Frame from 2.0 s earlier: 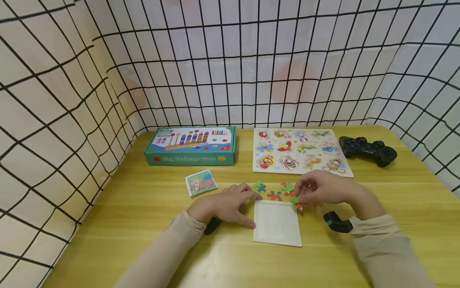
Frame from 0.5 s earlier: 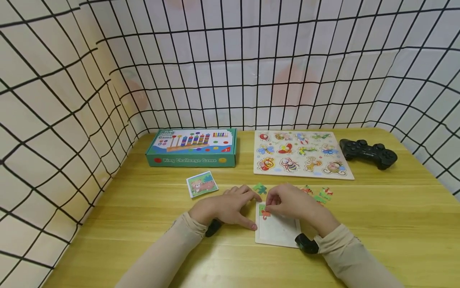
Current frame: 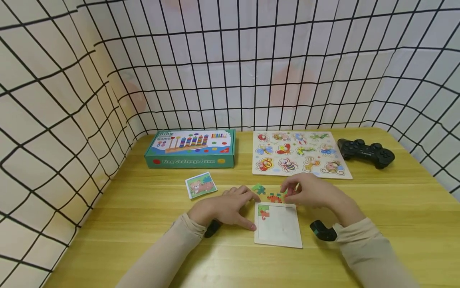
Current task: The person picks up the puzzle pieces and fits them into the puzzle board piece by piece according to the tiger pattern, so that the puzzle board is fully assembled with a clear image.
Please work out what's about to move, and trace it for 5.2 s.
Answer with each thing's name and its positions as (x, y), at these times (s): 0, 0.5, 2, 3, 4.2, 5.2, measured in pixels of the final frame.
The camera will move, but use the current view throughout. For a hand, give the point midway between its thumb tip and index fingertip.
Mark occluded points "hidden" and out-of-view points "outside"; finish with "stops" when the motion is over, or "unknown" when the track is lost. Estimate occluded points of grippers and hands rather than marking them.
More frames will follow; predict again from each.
right hand: (285, 197) (312, 199) (317, 203) (325, 195) (289, 190) (291, 189)

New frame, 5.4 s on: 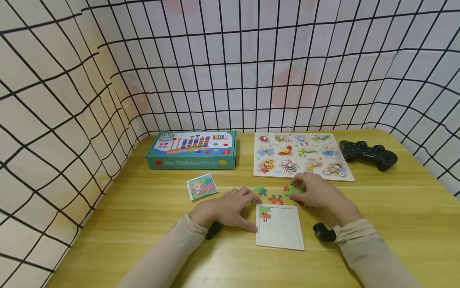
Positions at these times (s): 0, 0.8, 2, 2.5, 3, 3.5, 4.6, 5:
mostly green edge puzzle piece with orange strip: (291, 190) (286, 185) (279, 205) (276, 212) (275, 212) (274, 213) (273, 212) (277, 212)
right hand: (292, 192) (287, 185) (281, 203) (278, 210) (277, 210) (277, 213) (277, 211) (296, 190)

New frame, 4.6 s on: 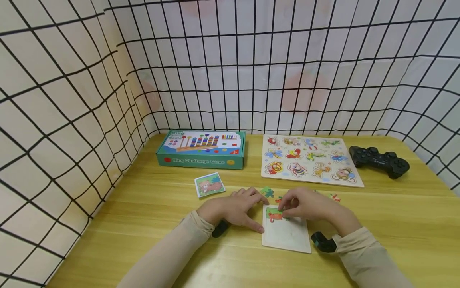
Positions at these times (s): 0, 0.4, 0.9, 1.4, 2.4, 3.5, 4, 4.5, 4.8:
orange and white center puzzle piece: (308, 205) (308, 205) (309, 204) (311, 205) (306, 197) (302, 203) (300, 208) (287, 220) (284, 225)
right hand: (283, 212) (304, 193) (310, 204) (312, 207) (309, 196) (303, 198) (303, 204) (291, 215) (289, 219)

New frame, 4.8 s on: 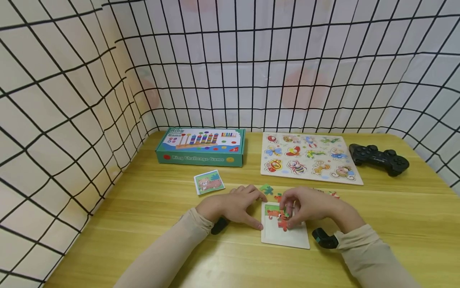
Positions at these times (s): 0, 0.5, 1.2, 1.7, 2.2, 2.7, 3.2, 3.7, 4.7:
right hand: (287, 217) (287, 218) (287, 220) (287, 221) (289, 215) (309, 201) (318, 201) (317, 204) (314, 204)

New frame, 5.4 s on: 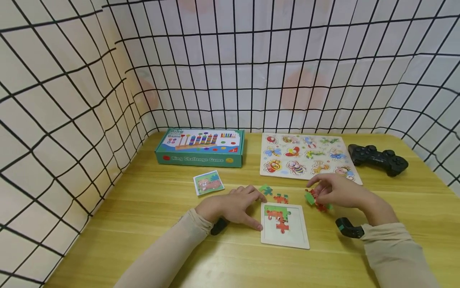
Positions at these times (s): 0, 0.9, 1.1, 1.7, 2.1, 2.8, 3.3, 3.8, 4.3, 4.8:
edge puzzle piece with tiger legs and grass: (313, 197) (292, 221) (289, 229) (284, 234) stops
right hand: (312, 194) (298, 215) (292, 223) (287, 228) (286, 231) (284, 230) (284, 205) (286, 200) stops

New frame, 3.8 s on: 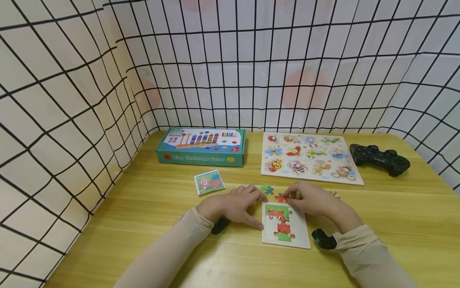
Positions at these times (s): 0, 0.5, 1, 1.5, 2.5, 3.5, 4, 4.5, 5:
orange striped edge puzzle piece: (282, 198) (282, 198) (284, 199) (289, 215) (296, 225) stops
green and teal leafy corner puzzle piece: (267, 190) (267, 190) (267, 190) (267, 190) (267, 190) (267, 190) (267, 190) (272, 194) (289, 200)
right hand: (287, 199) (288, 199) (290, 198) (296, 211) (301, 221) (293, 212) (273, 187) (278, 191) (293, 196)

